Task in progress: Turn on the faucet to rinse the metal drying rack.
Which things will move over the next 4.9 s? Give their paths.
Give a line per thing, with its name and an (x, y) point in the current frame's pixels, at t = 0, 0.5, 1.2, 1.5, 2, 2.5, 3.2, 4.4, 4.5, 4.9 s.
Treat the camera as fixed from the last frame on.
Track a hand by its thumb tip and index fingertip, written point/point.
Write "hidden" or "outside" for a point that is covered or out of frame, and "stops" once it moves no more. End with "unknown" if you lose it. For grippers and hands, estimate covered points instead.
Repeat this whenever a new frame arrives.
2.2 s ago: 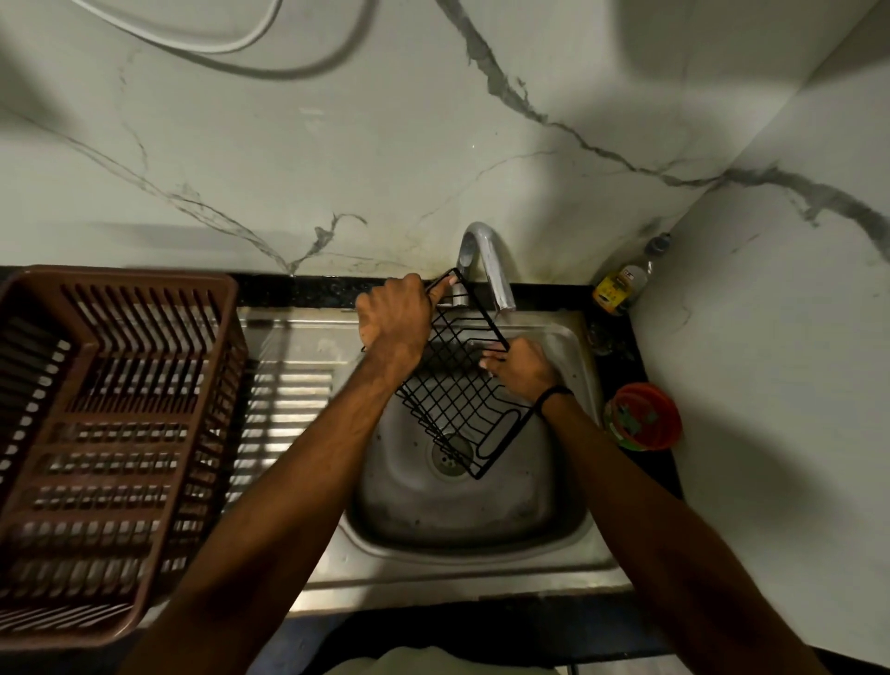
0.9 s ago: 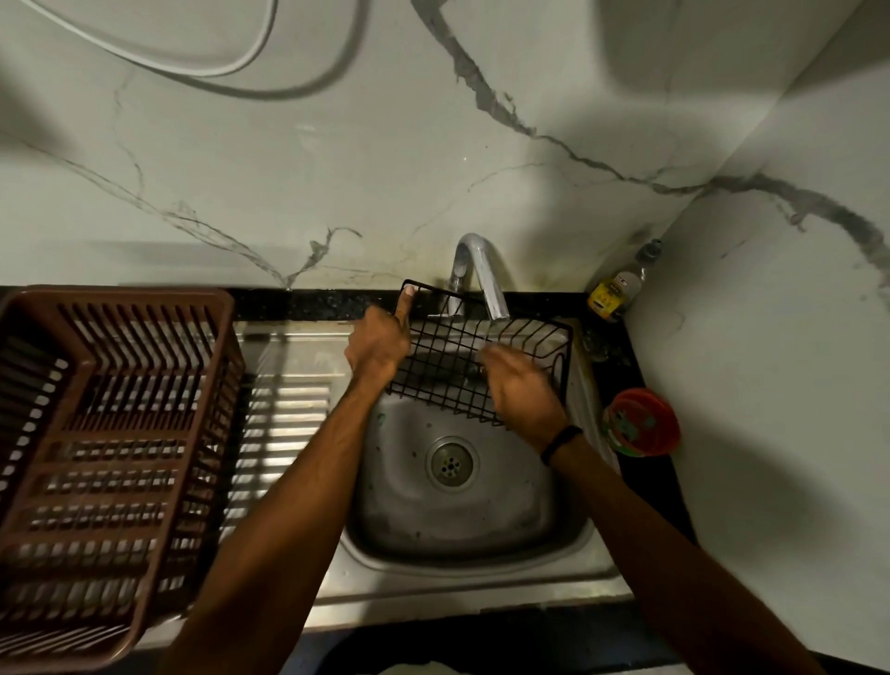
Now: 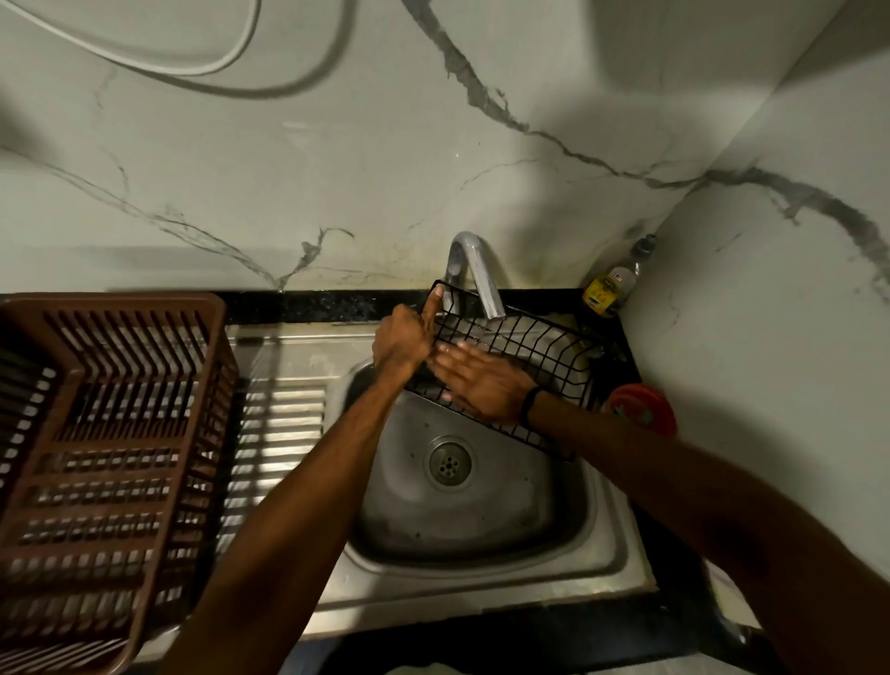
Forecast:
black wire drying rack: (503, 367) (507, 374) (470, 362) (452, 366) (443, 380) (453, 420) (492, 405) (469, 406) (478, 407) (480, 413)
left hand: (444, 289)/(424, 338) (450, 293)/(427, 336) (404, 294)/(383, 335) (378, 298)/(365, 350) (357, 346)/(377, 400) (440, 365)/(440, 373) (454, 339)/(441, 353) (428, 348)/(438, 381) (430, 353)/(438, 383) (434, 354)/(443, 390)
right hand: (448, 377)/(441, 341) (449, 387)/(437, 355) (455, 383)/(439, 347) (467, 379)/(441, 354) (499, 403)/(491, 397) (516, 375)/(507, 376) (451, 359)/(490, 340) (440, 375)/(457, 340) (442, 375)/(464, 341) (432, 388)/(453, 351)

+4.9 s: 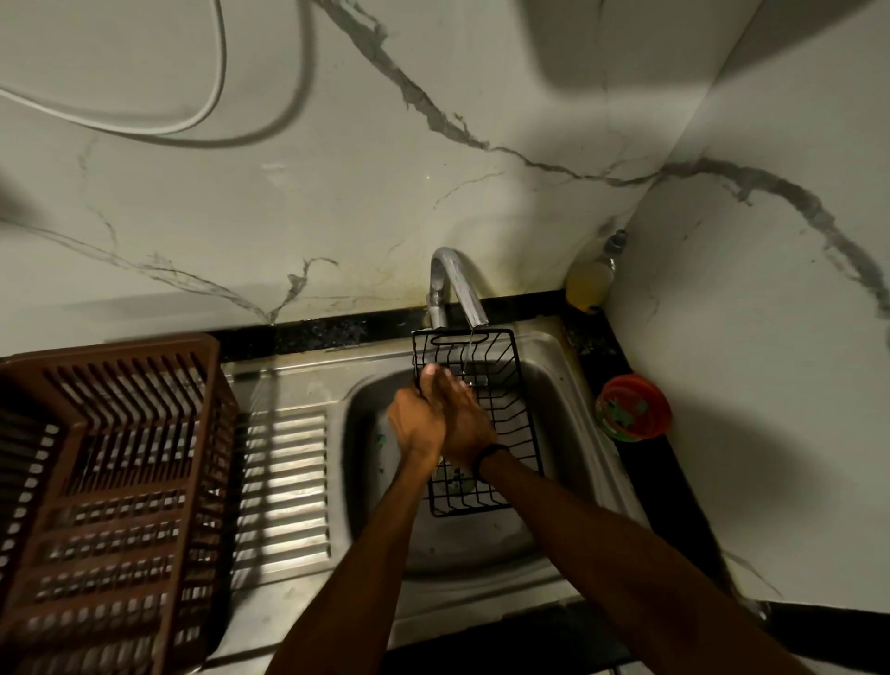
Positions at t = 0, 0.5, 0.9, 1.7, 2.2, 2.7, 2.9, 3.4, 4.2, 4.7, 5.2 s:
black wire drying rack: (477, 420) (474, 426) (473, 429) (460, 457) (461, 447) (454, 454) (450, 452) (452, 438) (456, 404) (446, 396) (445, 411)
left hand: (425, 367)/(438, 401) (416, 367)/(431, 399) (411, 367)/(426, 400) (421, 367)/(424, 410) (438, 384)/(443, 384) (440, 388)/(436, 396) (438, 385)/(436, 394) (435, 372)/(435, 382) (447, 356)/(420, 317) (435, 350)/(401, 315) (431, 368)/(391, 334)
right hand: (428, 401)/(445, 362) (431, 405)/(444, 369) (425, 422)/(432, 378) (472, 364)/(480, 374) (461, 368)/(473, 366) (458, 379)/(467, 373) (459, 387)/(472, 381) (451, 361)/(466, 363) (465, 376)/(470, 338) (456, 438)/(450, 392) (461, 421)/(457, 379)

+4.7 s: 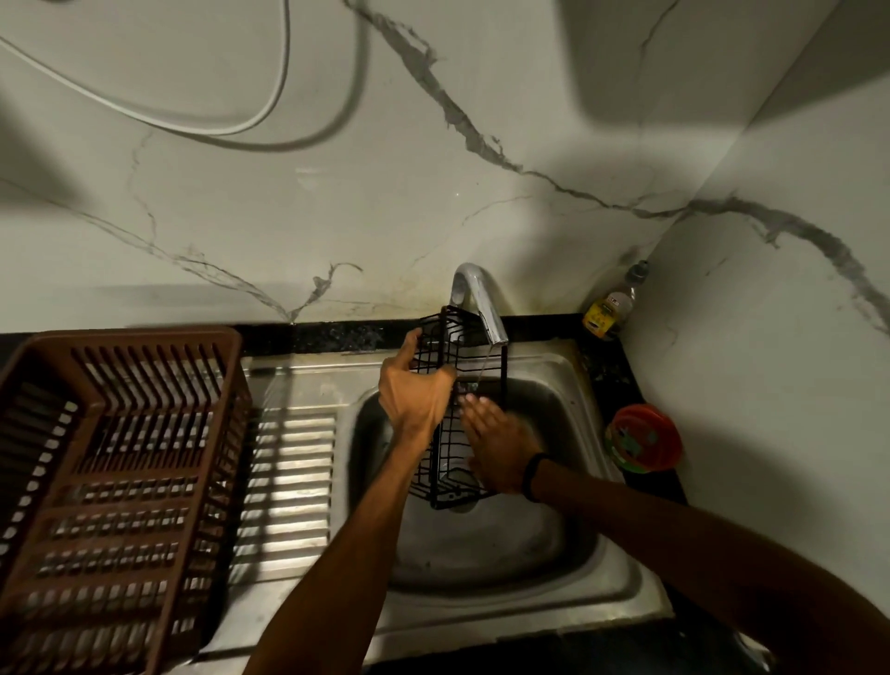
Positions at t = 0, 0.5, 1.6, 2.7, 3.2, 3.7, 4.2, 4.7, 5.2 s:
black wire drying rack: (459, 409) (457, 424) (464, 419) (453, 398) (415, 400) (424, 370) (427, 364) (426, 370) (427, 396)
left hand: (454, 363)/(422, 326) (448, 381)/(411, 343) (449, 379)/(411, 344) (418, 403)/(377, 385) (400, 420)/(397, 416) (416, 394)/(380, 384) (414, 387)/(380, 371) (409, 392)/(377, 382) (397, 415)/(383, 404)
right hand: (464, 453)/(462, 406) (470, 436)/(470, 393) (468, 412)/(475, 372) (543, 470)/(512, 454) (497, 431)/(465, 415) (483, 432)/(459, 386) (487, 427)/(454, 400) (485, 449)/(452, 422) (502, 455)/(475, 430)

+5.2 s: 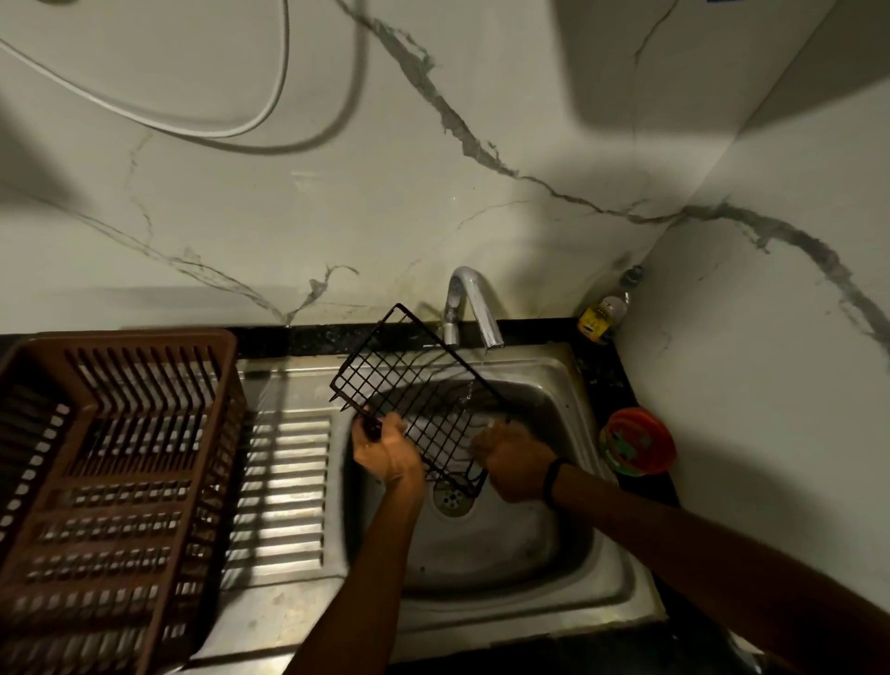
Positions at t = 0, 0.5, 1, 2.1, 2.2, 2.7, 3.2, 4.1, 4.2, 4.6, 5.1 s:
black wire drying rack: (421, 399) (432, 427) (449, 461) (470, 428) (468, 423) (463, 427) (455, 429) (462, 412) stops
left hand: (391, 419)/(378, 407) (384, 421)/(395, 430) (404, 442)/(424, 450) (442, 376)/(470, 402) (443, 370)/(472, 396) (444, 364)/(470, 394) (450, 360)/(466, 406) (408, 372)/(410, 408) (407, 371)/(405, 405) (418, 366)/(418, 384) (426, 358)/(429, 379)
right hand: (496, 458)/(470, 434) (513, 434)/(505, 423) (500, 423)/(459, 453) (451, 364)/(463, 342) (453, 357)/(464, 327) (460, 370)/(465, 342) (466, 384)/(468, 356) (489, 372)/(504, 356) (488, 370)/(503, 354) (473, 378)/(478, 352) (460, 388)/(456, 358)

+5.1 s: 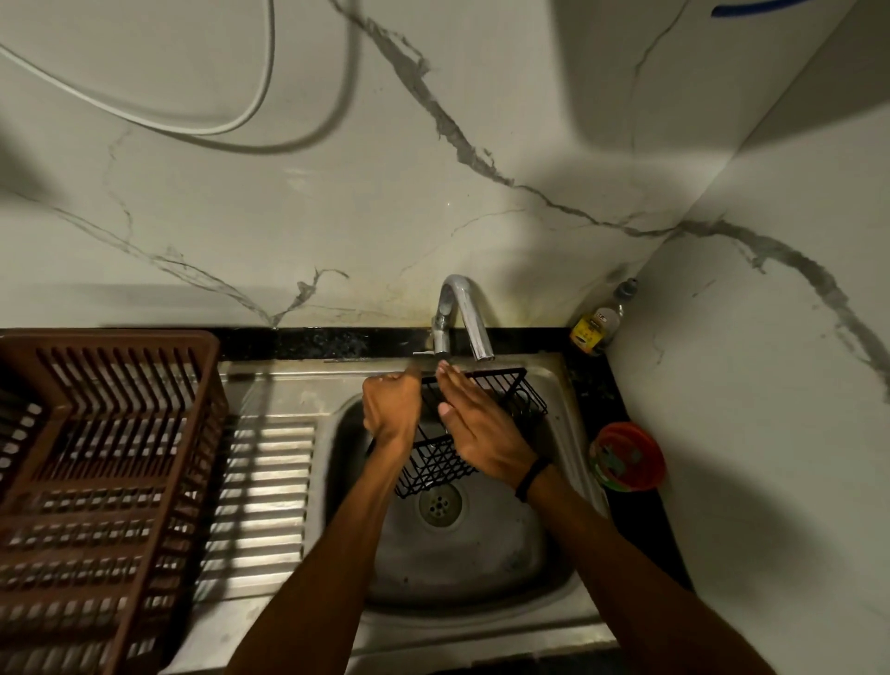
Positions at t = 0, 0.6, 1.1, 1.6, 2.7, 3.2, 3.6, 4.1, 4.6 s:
black wire drying rack: (453, 429) (447, 433) (444, 432) (440, 433) (440, 426) (438, 425) (435, 424) (440, 429) (437, 431)
left hand: (415, 367)/(417, 389) (413, 370)/(417, 389) (411, 370)/(413, 392) (411, 367)/(412, 390) (415, 365)/(418, 384) (411, 367)/(415, 388) (407, 364)/(412, 386) (406, 370)/(414, 388) (444, 355)/(449, 376)
right hand: (449, 400)/(446, 367) (441, 410)/(435, 377) (470, 394)/(473, 368) (452, 407)/(447, 376) (466, 380)/(472, 360) (452, 390)/(450, 365) (473, 378)/(478, 358) (439, 388)/(446, 371) (459, 402)/(463, 399)

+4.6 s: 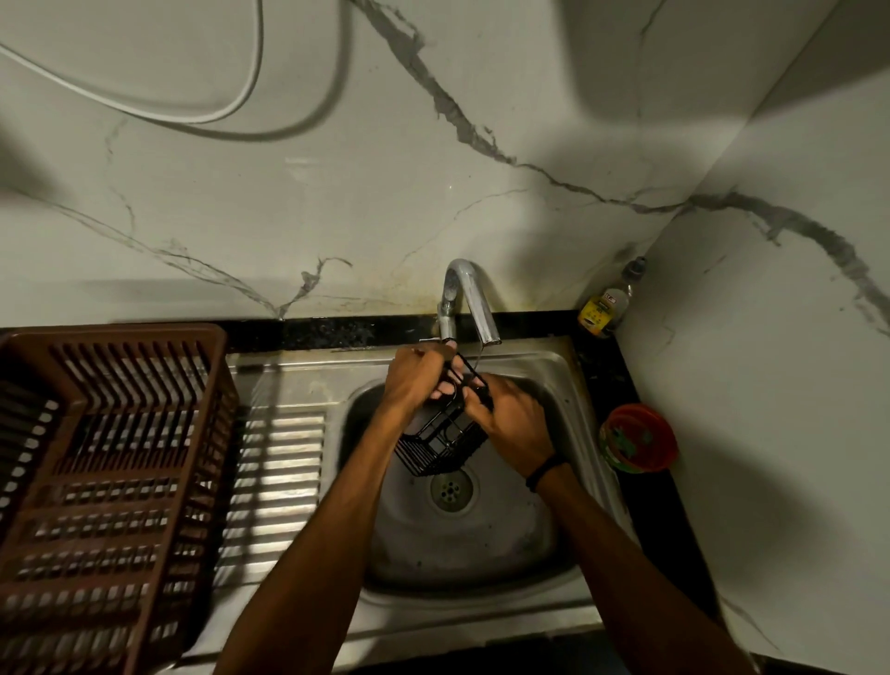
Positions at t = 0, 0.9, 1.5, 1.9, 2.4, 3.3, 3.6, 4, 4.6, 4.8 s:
black wire drying rack: (445, 418) (448, 411) (450, 417) (450, 418) (449, 422) (453, 418) (448, 427) (462, 411) stops
left hand: (450, 341)/(455, 362) (412, 360)/(420, 369) (422, 355)/(433, 367) (417, 359)/(426, 371) (422, 354)/(430, 370) (428, 392)/(413, 435) (428, 382)/(425, 418) (435, 367)/(430, 401) stops
right hand: (466, 388)/(470, 385) (430, 367)/(438, 335) (444, 388)/(439, 352) (456, 373)/(466, 342) (448, 403)/(460, 350) (515, 360)/(510, 346) (449, 393)/(462, 358) (443, 399)/(448, 358) (450, 401)/(454, 361) (452, 399)/(463, 359)

